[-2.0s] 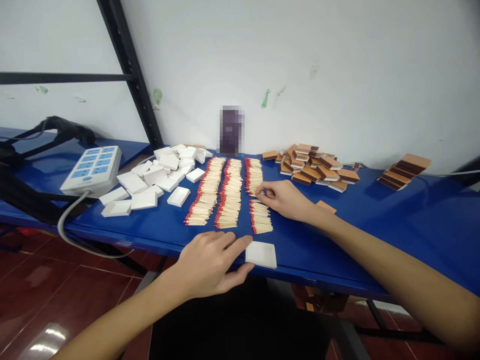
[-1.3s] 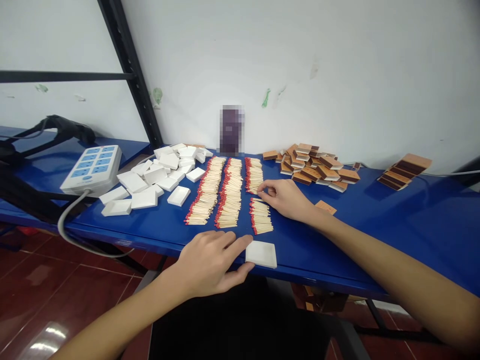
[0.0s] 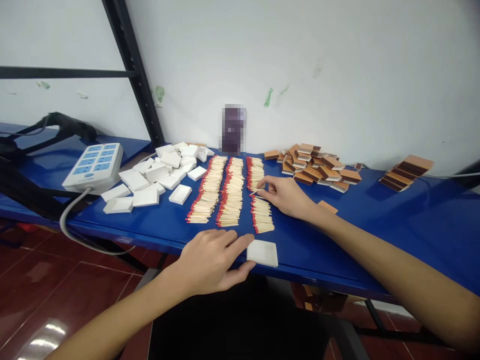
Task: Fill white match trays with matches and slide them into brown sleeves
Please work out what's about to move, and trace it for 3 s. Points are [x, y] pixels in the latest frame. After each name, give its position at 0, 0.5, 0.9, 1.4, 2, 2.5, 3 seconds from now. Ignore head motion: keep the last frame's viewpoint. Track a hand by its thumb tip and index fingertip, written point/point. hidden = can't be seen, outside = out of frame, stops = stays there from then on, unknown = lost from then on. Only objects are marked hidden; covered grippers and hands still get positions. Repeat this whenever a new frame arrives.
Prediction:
right hand: [259, 191]/[259, 191] [259, 190]/[260, 193] [261, 191]/[263, 194] [261, 190]/[263, 193] [262, 192]/[264, 196] [261, 192]/[262, 195] [266, 195]/[268, 198]

